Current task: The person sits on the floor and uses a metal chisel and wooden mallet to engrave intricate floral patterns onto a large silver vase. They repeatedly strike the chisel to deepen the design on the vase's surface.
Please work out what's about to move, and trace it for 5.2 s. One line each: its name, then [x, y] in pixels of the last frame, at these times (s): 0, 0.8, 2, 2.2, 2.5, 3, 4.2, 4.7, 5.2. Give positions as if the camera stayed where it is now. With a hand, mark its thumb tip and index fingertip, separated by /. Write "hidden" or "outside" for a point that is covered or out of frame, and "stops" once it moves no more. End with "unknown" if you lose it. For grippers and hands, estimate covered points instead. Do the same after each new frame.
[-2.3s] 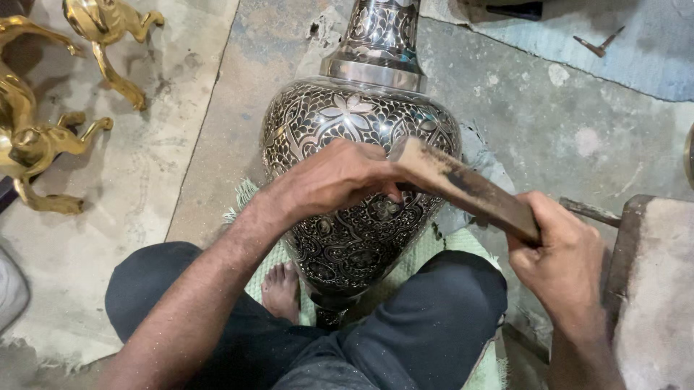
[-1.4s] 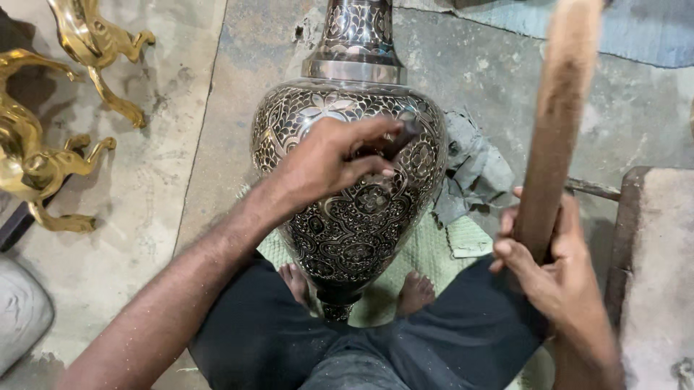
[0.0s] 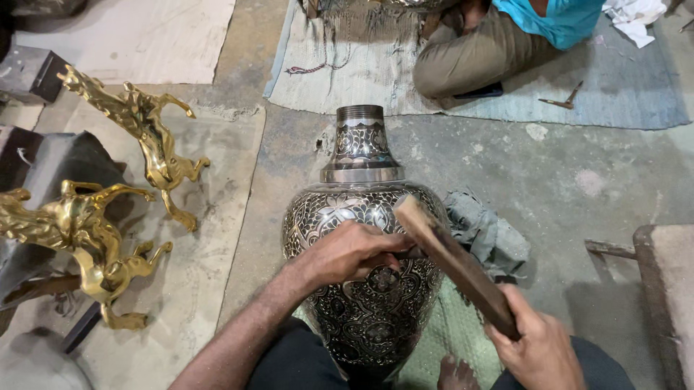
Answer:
wooden mallet stick: [455, 265] [470, 266] [471, 270] [484, 269] [458, 274] [499, 277] [491, 288] [471, 281] [467, 288]
dark metal chisel: [403, 252] [408, 253] [406, 249] [412, 254] [412, 253] [413, 255] [409, 260] [418, 254] [422, 267]
left hand: [386, 253]/[413, 245] [384, 254]/[416, 245] [398, 257]/[416, 246] [394, 257]/[421, 246] [393, 253]/[416, 247] [390, 253]/[415, 247] [395, 263]/[416, 258] [402, 263]/[415, 254] [404, 269]/[428, 264]
right hand: [483, 317]/[488, 297] [483, 321]/[494, 303] [474, 335]/[490, 316] [470, 333]/[487, 312] [470, 331]/[488, 316] [473, 332]/[486, 314] [477, 331]/[491, 313] [463, 334]/[480, 323] [453, 349]/[464, 325]

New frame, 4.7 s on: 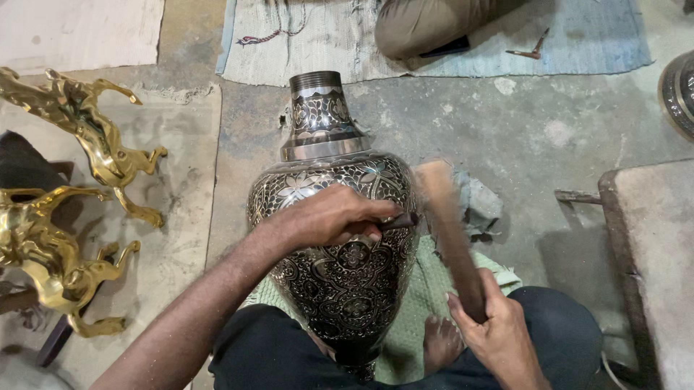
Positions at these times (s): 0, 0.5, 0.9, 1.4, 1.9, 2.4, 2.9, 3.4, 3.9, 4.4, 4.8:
wooden mallet stick: [453, 243] [451, 250] [466, 260] [484, 265] [464, 259] [436, 260] [445, 260] [493, 274] [450, 269] [444, 273] [457, 275]
dark metal chisel: [396, 222] [401, 235] [398, 235] [400, 234] [400, 238] [398, 237] [397, 232] [408, 241] [407, 247] stops
left hand: [380, 234]/[393, 223] [383, 240]/[407, 231] [377, 239]/[405, 227] [373, 231]/[407, 225] [374, 233]/[404, 230] [380, 232]/[407, 230] [386, 240]/[405, 231] [394, 247]/[417, 235] [393, 246]/[405, 243] [397, 249]/[411, 239] [395, 252]/[415, 242]
right hand: [449, 296]/[465, 284] [441, 312]/[451, 287] [446, 316]/[463, 293] [448, 309]/[462, 295] [443, 310]/[453, 295] [440, 304]/[452, 291] [439, 308]/[449, 290] [436, 316]/[450, 306] [427, 324]/[437, 316] [428, 326]/[436, 317] [426, 328]/[439, 323]

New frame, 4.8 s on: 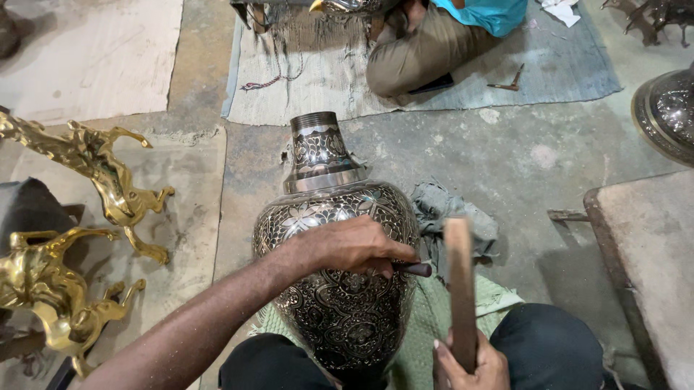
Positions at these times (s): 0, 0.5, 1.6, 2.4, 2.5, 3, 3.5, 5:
wooden mallet stick: [461, 295] [472, 305] [466, 310] [490, 306] [451, 297] [485, 312] [466, 295] [428, 298]
left hand: [397, 273]/[415, 262] [395, 270]/[408, 268] [395, 270]/[412, 264] [397, 264]/[414, 256] [393, 257]/[415, 255] [397, 270]/[410, 258] [397, 268]/[407, 261] [397, 264]/[417, 251]
right hand: [434, 350]/[447, 345] [442, 344]/[457, 342] [424, 354]/[437, 352] [431, 349]/[445, 336] [433, 349]/[444, 338] [432, 349]/[450, 333] [433, 351]/[450, 332] [420, 354]/[436, 316]

